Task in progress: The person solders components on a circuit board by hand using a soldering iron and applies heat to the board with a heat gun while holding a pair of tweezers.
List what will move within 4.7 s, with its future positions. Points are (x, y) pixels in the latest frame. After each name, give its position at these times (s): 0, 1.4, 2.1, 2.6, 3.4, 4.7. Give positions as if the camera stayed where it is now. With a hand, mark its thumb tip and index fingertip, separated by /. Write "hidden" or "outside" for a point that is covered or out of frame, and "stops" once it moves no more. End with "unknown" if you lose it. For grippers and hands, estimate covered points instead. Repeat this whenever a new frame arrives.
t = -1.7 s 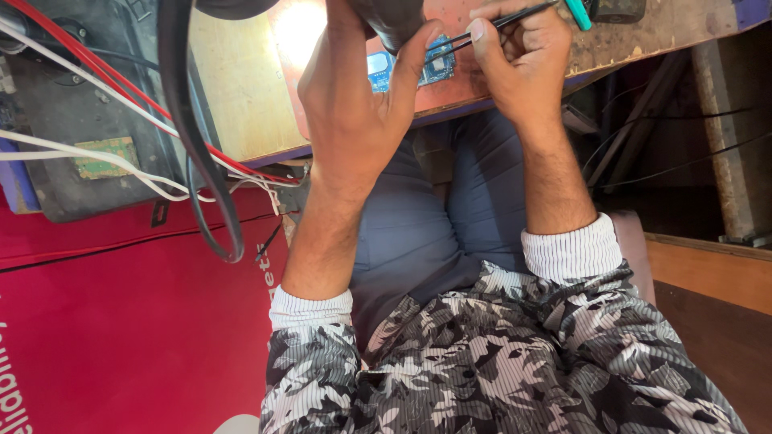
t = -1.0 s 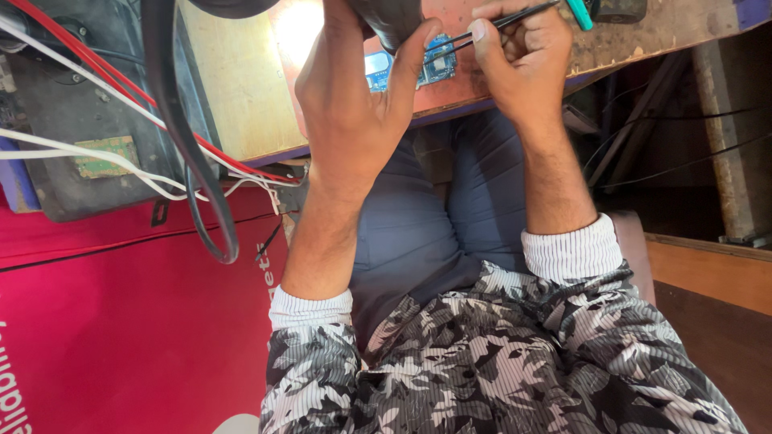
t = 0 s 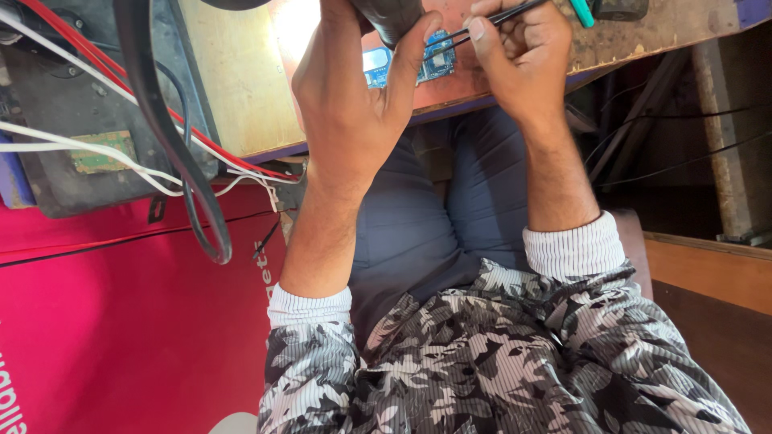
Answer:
black heat gun: (388, 12) (395, 18) stops
black tweezers: (486, 23) (467, 19) (478, 21) stops
right hand: (477, 23)/(484, 13) (461, 12)/(463, 19) (473, 15)/(475, 20) (474, 12)/(476, 16) (472, 8)/(476, 9) (475, 12)/(483, 12)

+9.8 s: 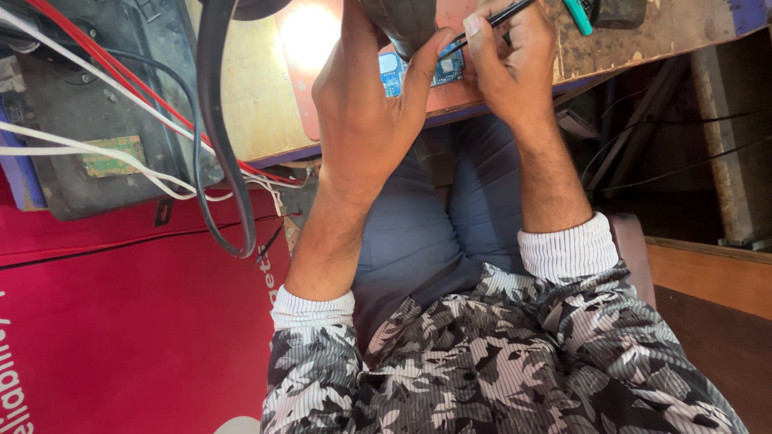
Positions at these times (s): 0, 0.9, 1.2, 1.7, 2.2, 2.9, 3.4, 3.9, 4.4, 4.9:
black heat gun: (403, 18) (404, 19) (402, 20) (401, 20) (395, 5) outside outside outside outside outside

